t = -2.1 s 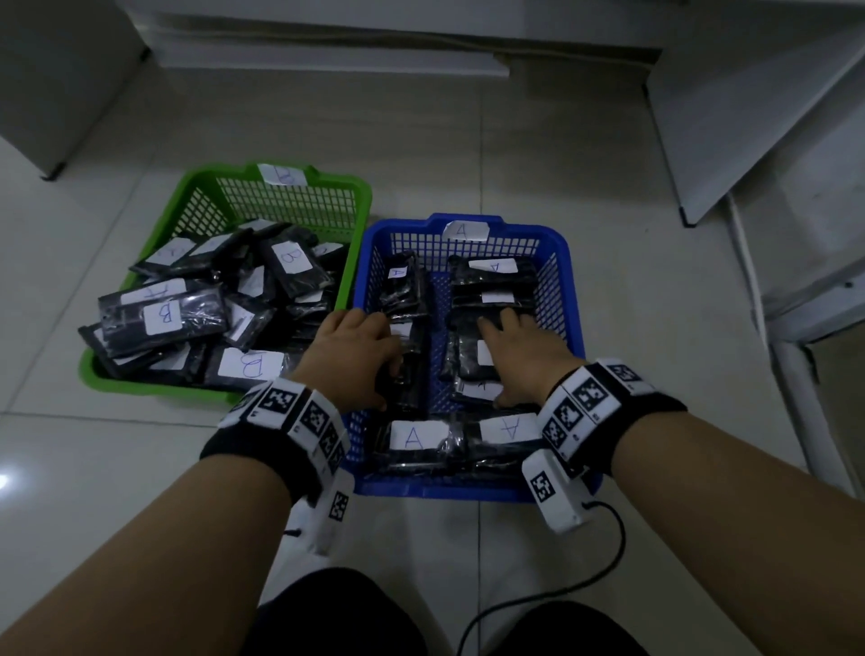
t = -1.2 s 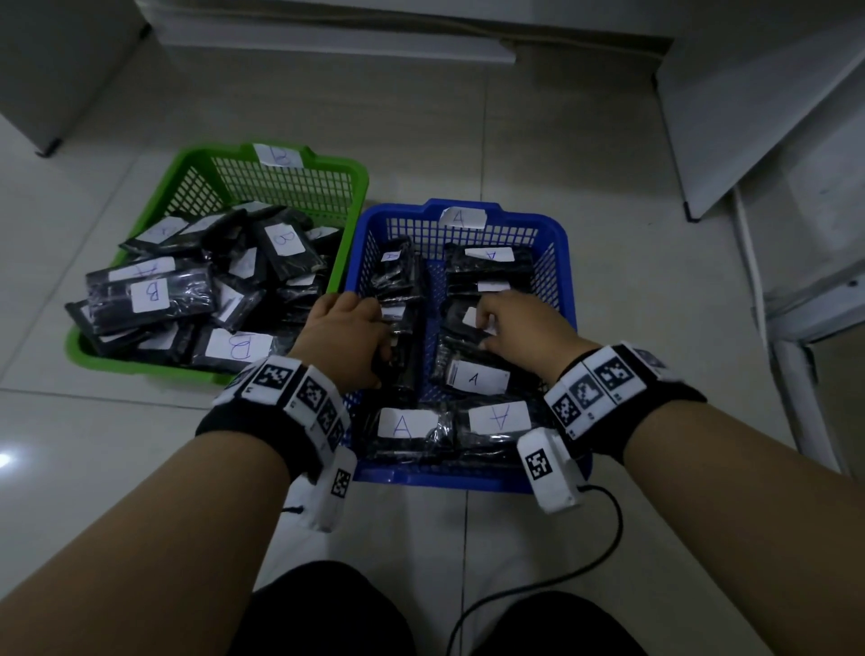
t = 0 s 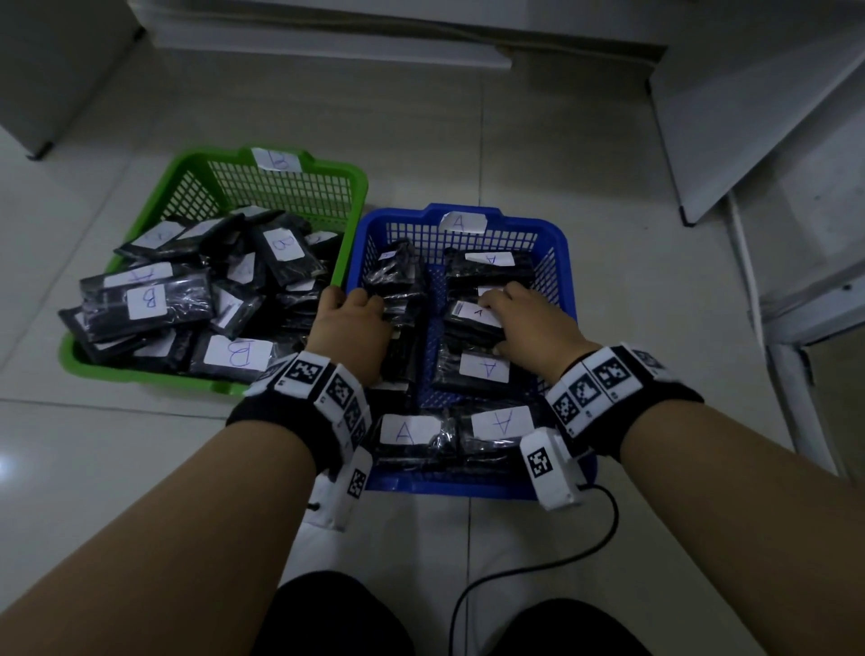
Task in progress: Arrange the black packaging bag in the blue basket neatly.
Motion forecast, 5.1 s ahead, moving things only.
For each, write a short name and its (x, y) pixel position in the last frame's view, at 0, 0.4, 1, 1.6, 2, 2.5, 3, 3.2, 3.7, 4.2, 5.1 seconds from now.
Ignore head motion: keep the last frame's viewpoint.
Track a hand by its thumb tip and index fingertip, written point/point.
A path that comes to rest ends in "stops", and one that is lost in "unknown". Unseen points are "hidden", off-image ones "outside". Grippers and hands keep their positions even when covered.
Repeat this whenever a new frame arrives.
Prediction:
black bag labeled A: hidden hidden hidden (407, 352) (413, 353) (428, 371) (415, 391) (417, 381) stops
left hand: (381, 362)/(382, 338) (376, 343)/(387, 344) (352, 311)/(383, 290) (356, 312)/(383, 286) (375, 323)/(402, 321) (371, 322)/(391, 318) (373, 364)/(379, 355) (375, 365)/(378, 355) (381, 339)/(394, 291) (371, 322)/(394, 280) (402, 362)/(418, 334)
right hand: (493, 349)/(481, 300) (457, 337)/(446, 326) (402, 377)/(398, 381) (391, 343)/(383, 327) (401, 338)/(390, 334) (427, 368)/(441, 338) (406, 399)/(408, 350) (419, 385)/(408, 337) (426, 380)/(417, 348) (424, 328)/(421, 315) (519, 366)/(502, 351)

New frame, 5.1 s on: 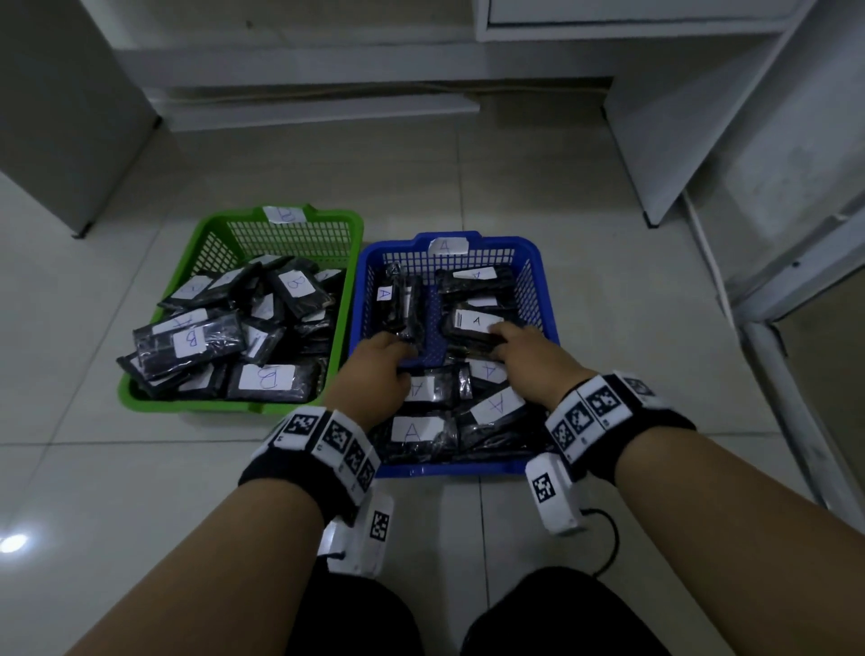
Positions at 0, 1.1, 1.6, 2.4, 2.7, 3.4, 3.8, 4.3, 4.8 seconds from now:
black bag labeled A: (480, 325) (480, 325) (480, 325) (480, 325) (480, 325) (473, 303) (482, 295) (487, 298) (478, 316)
shiny black bag labeled A: hidden hidden hidden (488, 347) (483, 340) (475, 340) (488, 339) (436, 340) (415, 331)
left hand: (405, 370)/(417, 346) (452, 356)/(444, 353) (456, 356)/(449, 365) (460, 359)/(454, 356) (474, 357)/(445, 322) (448, 342)/(444, 322) (473, 345)/(460, 329) (402, 306)/(416, 305) (372, 321)/(373, 320)
right hand: (509, 365)/(493, 354) (469, 393)/(486, 390) (489, 385)/(501, 383) (497, 380)/(492, 379) (488, 378)/(492, 371) (504, 322)/(495, 301) (516, 318)/(512, 299) (508, 324)/(509, 308) (522, 369)/(504, 343)

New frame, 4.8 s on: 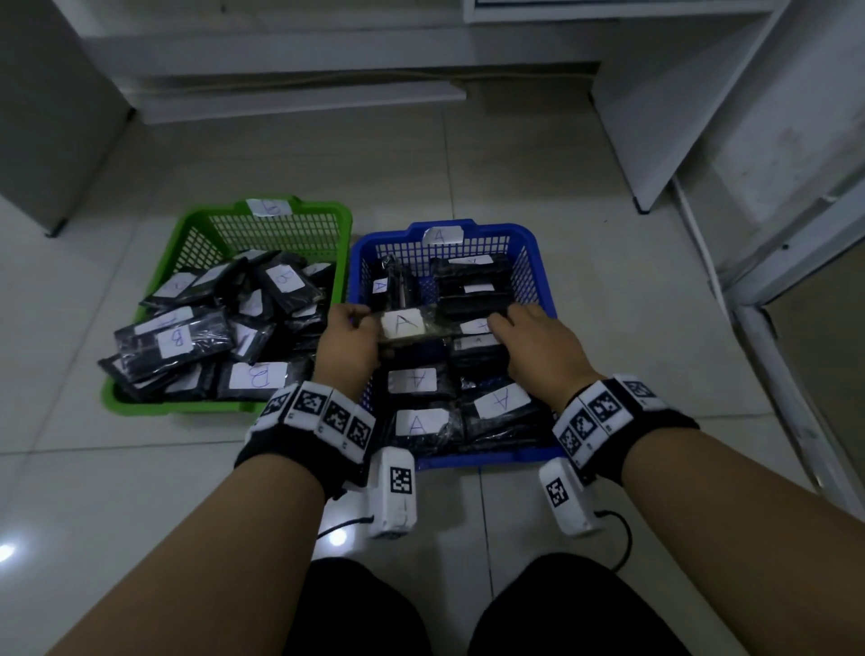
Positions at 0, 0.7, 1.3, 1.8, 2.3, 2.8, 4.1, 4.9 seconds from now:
shiny black bag labeled A: (409, 323) (381, 339) (381, 339) (429, 394) (426, 422) (426, 380) (440, 387) (440, 387)
left hand: (365, 314)/(367, 313) (315, 333)/(320, 331) (311, 340)/(319, 335) (387, 377)/(390, 376) (395, 425)/(393, 414) (381, 374)/(390, 355) (420, 361)/(428, 351) (423, 363)/(429, 355)
right hand: (520, 359)/(501, 333) (437, 390)/(435, 357) (447, 364)/(438, 354) (482, 395)/(469, 388) (439, 428)/(439, 409) (434, 369)/(434, 364) (475, 339)/(459, 320) (484, 354)/(446, 330)

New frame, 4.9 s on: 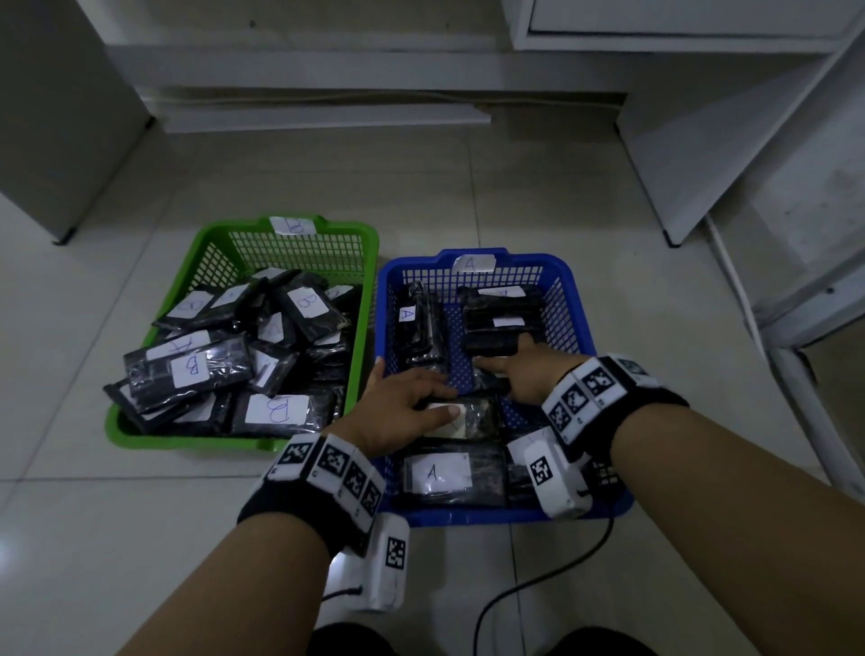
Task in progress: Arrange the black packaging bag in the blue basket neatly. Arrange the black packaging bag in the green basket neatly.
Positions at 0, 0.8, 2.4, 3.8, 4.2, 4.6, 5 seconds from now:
black bag labeled A: (500, 375) (501, 383) (504, 297) (503, 289) (504, 289) (510, 285) (510, 285)
left hand: (457, 404)/(461, 392) (458, 407)/(459, 392) (467, 310)/(464, 308) (476, 294)/(468, 292) (487, 293)/(481, 282) (416, 343)/(414, 324) (372, 384)/(380, 357)
right hand: (515, 392)/(474, 362) (520, 402)/(522, 383) (527, 292)/(521, 289) (525, 318)/(509, 312) (529, 328)/(514, 283) (507, 401)/(499, 372) (452, 452)/(460, 384)

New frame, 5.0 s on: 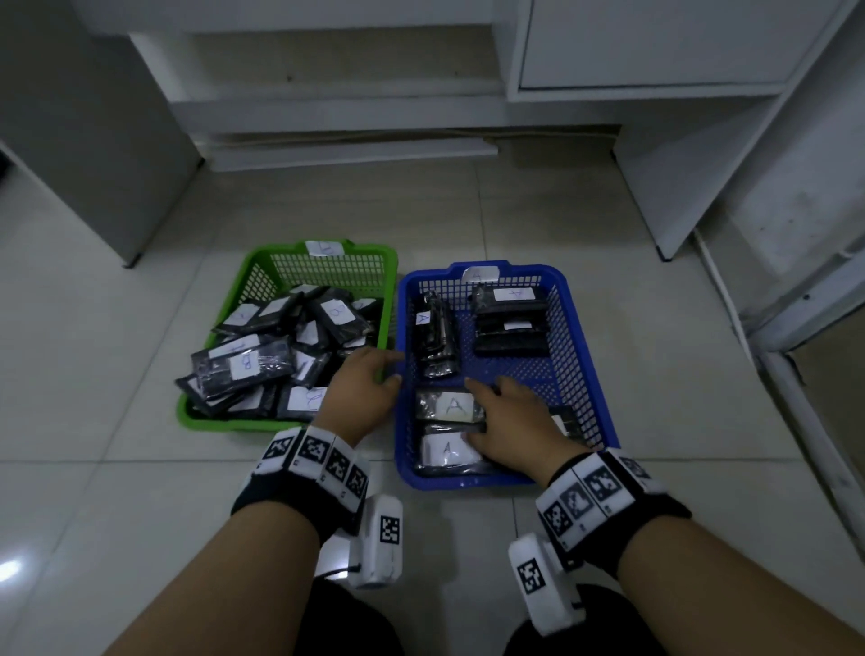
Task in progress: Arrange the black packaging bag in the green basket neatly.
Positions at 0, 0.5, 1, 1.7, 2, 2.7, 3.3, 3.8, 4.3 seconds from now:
green plastic basket: (293, 335) (294, 340) (293, 343) (296, 363) (298, 362) (314, 360) stops
black bag labeled B: (277, 310) (277, 310) (277, 310) (277, 310) (277, 310) (286, 329) (292, 297) (307, 302) (281, 301)
black bag labeled B: (339, 314) (339, 314) (339, 314) (339, 314) (339, 314) (340, 328) (344, 295) (339, 304) (317, 307)
left hand: (393, 376)/(400, 355) (248, 394)/(234, 359) (258, 414)/(230, 362) (247, 415)/(218, 380) (255, 366)/(231, 351) (290, 329)/(264, 322) (270, 295)/(266, 287) (304, 310)/(287, 291) (286, 310)/(279, 283)
right hand: (461, 434)/(467, 379) (335, 421)/(338, 393) (333, 425)/(348, 393) (341, 440)/(350, 398) (396, 407)/(390, 359) (351, 330)/(346, 310) (336, 287)/(347, 295) (334, 294)/(339, 301) (310, 306)/(301, 289)

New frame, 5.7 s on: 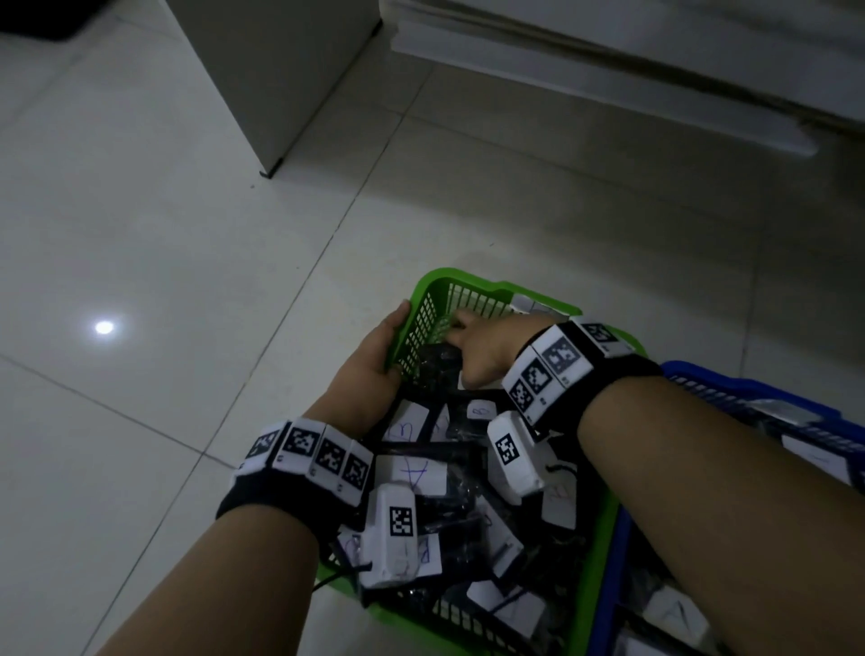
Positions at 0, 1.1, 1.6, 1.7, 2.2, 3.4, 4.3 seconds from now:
green plastic basket: (480, 467) (507, 470) stops
black bag labeled B: (441, 363) (485, 342) (486, 337) (493, 339) (478, 338) stops
small black bag labeled B: hidden hidden (538, 410) (538, 411) (598, 382) (649, 378) (550, 360)
left hand: (395, 370)/(407, 302) (445, 356)/(468, 318) (474, 376)/(487, 335) (485, 370)/(495, 343) (527, 408)/(543, 378) (586, 435)/(571, 385) (470, 371)/(466, 320)
right hand: (465, 385)/(442, 343) (512, 362)/(524, 339) (542, 432)/(540, 400) (558, 424)/(558, 400) (617, 386)/(628, 389) (670, 397)/(672, 378) (555, 390)/(544, 376)

